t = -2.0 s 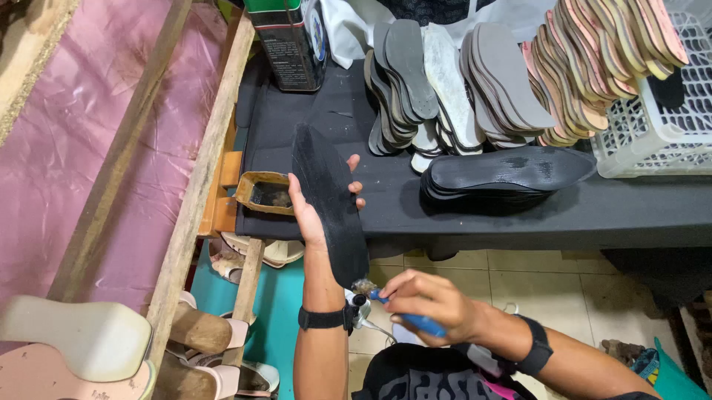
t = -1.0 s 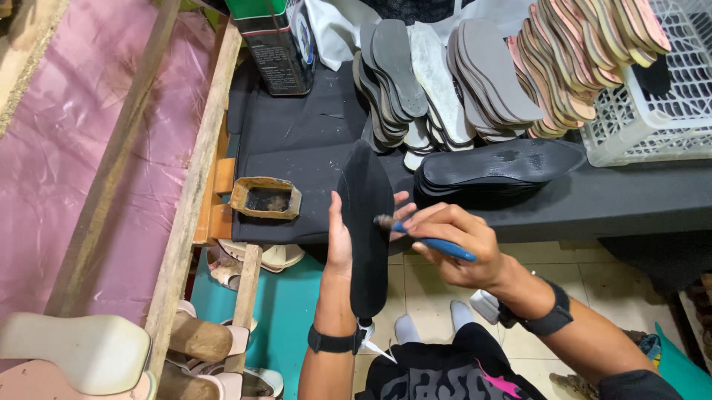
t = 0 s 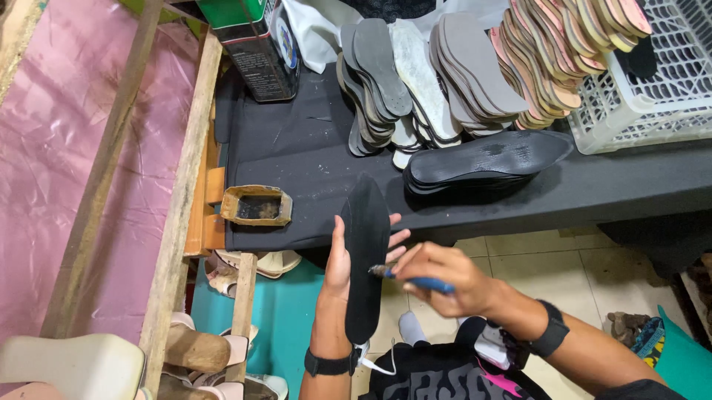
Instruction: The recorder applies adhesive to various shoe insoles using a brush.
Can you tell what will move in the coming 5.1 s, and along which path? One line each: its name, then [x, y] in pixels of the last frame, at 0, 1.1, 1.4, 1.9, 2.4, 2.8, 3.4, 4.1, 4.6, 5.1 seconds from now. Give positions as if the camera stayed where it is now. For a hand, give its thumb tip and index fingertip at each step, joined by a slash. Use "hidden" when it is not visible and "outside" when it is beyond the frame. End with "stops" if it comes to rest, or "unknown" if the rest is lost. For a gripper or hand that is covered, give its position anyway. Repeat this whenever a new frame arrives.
blue-handled glue brush: [412, 279] [438, 232] [437, 259] [472, 232] [524, 198] [569, 183] [553, 207] [531, 191] [494, 254] [463, 201]
black pointed insole: [365, 256] [387, 277] [390, 270] [409, 260] [442, 248] [467, 239] [467, 233] [471, 238] [435, 250] [412, 261]
left hand: [334, 217]/[386, 210] [363, 235]/[407, 230] [365, 228]/[413, 224] [384, 217]/[432, 217] [414, 205]/[456, 198] [438, 196]/[472, 191] [432, 192]/[466, 183] [440, 198]/[473, 188] [405, 207]/[438, 200] [387, 218]/[424, 211]
right hand: [406, 287]/[401, 279] [428, 236]/[427, 224] [431, 267]/[425, 257] [465, 240]/[464, 226] [513, 206]/[513, 194] [555, 192]/[561, 180] [541, 217]/[544, 202] [529, 199]/[524, 192] [489, 263]/[486, 255] [455, 203]/[456, 193]

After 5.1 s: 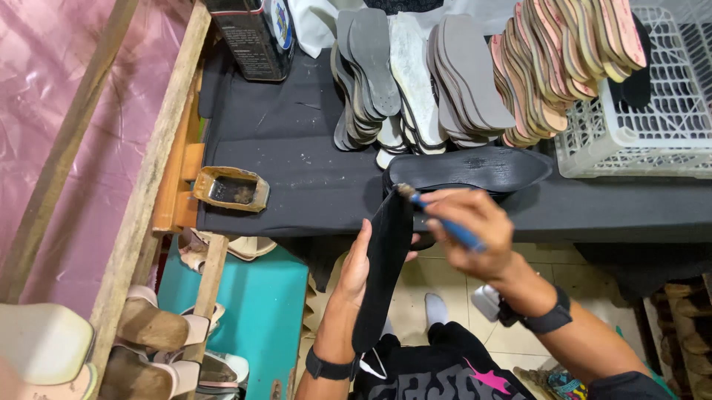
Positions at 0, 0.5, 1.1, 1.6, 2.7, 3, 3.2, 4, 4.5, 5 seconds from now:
blue-handled glue brush: [438, 217] [424, 215] [439, 206] [420, 244] [358, 288] [369, 251] [346, 306] [348, 295] [354, 201] [243, 193]
black pointed insole: [383, 267] [367, 279] [365, 283] [363, 268] [338, 267] [344, 253] [338, 244] [320, 233] [279, 253] [238, 313]
left hand: [363, 220]/[402, 217] [353, 233]/[390, 234] [340, 238]/[388, 230] [341, 221]/[386, 220] [304, 213]/[362, 211] [320, 199]/[372, 200] [313, 191]/[362, 190] [286, 187]/[332, 175] [231, 219]/[269, 194] [183, 285]/[216, 254]
right hand: [430, 217]/[432, 209] [420, 211]/[422, 202] [436, 202]/[435, 194] [414, 247]/[413, 235] [356, 299]/[349, 292] [369, 256]/[363, 247] [347, 324]/[339, 310] [352, 313]/[343, 302] [359, 205]/[355, 199] [261, 209]/[233, 194]

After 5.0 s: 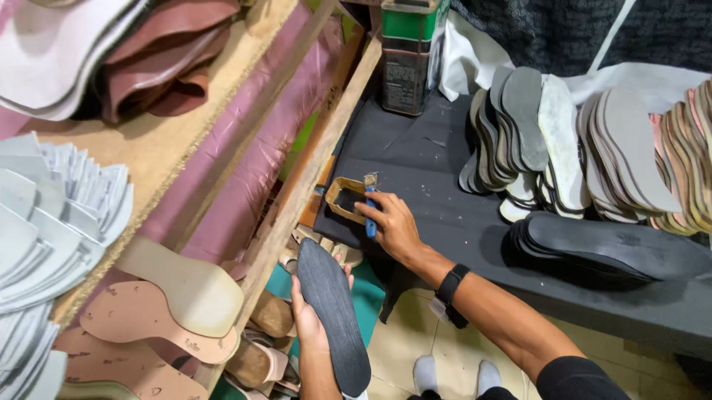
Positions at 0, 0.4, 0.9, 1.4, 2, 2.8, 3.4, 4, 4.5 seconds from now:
black pointed insole: [334, 316] [344, 304] [465, 283] outside outside outside outside outside outside
left hand: [294, 275]/[325, 254] [307, 262]/[338, 243] [429, 225]/[473, 217] outside outside [590, 271]/[597, 273] [555, 296]/[553, 291] [635, 263]/[642, 256] outside
right hand: [374, 223]/[358, 204] [384, 240]/[360, 211] [507, 289]/[500, 263] outside outside outside outside outside outside

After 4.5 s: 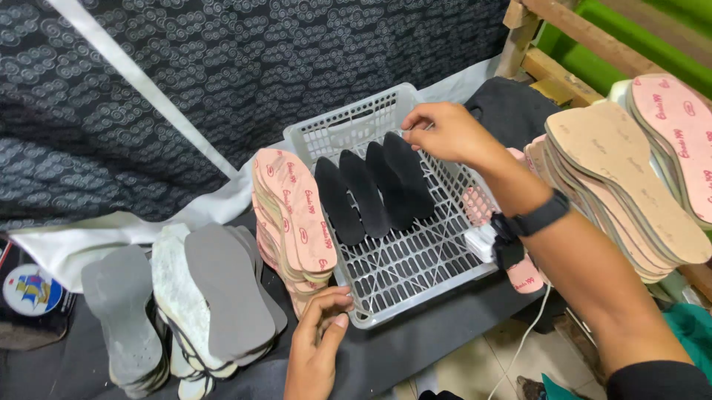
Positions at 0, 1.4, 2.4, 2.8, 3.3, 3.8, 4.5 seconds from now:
left hand: [343, 317]/[346, 301] outside outside outside outside outside outside
right hand: [410, 137]/[407, 130] outside/[308, 382] outside outside outside outside outside

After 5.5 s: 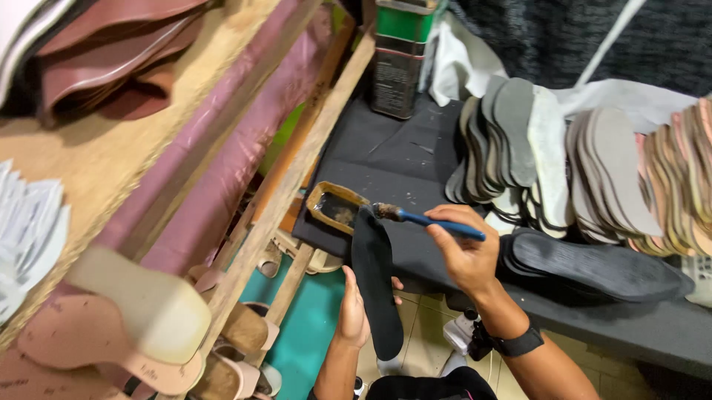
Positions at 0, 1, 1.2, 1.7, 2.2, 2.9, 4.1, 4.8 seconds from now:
blue-handled glue brush: [429, 221] [678, 287] [667, 321] outside outside outside outside outside
black pointed insole: [377, 281] [522, 311] [549, 321] [593, 342] [577, 351] [550, 338] [547, 300] [542, 299]
left hand: [343, 266]/[387, 263] [492, 279]/[541, 304] [527, 286]/[570, 313] [517, 292]/[619, 310] [513, 302]/[591, 303] [525, 293]/[566, 305] [528, 257]/[572, 272] [522, 256]/[572, 273]
right hand: [438, 225]/[437, 214] [657, 290]/[681, 282] [644, 323]/[669, 316] [689, 373]/[708, 365] outside outside outside outside

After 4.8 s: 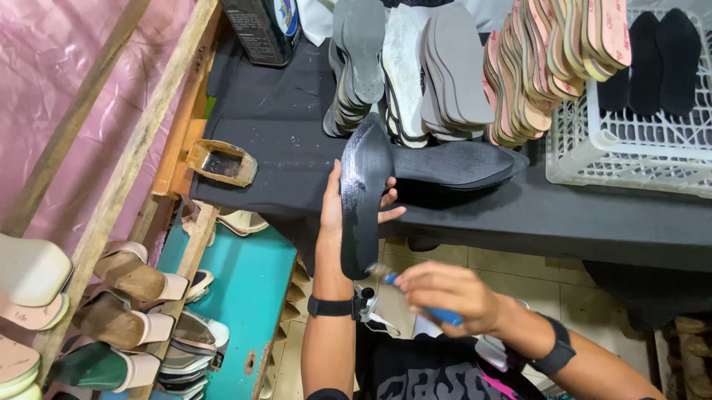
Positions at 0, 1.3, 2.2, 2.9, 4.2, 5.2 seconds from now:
blue-handled glue brush: [415, 294] [403, 249] [396, 281] [382, 288] [348, 147] [360, 178]
black pointed insole: [363, 197] [360, 196] [348, 197] [311, 182] [308, 204] [329, 191]
left hand: [335, 161]/[385, 167] [324, 167]/[381, 170] [313, 168]/[367, 165] [267, 167]/[317, 151] [282, 168]/[338, 163] [310, 151]/[360, 153]
right hand: [414, 314]/[407, 305] [396, 261]/[397, 253] [391, 292]/[391, 287] [376, 295]/[377, 291] [345, 150]/[346, 137] [354, 190]/[355, 174]

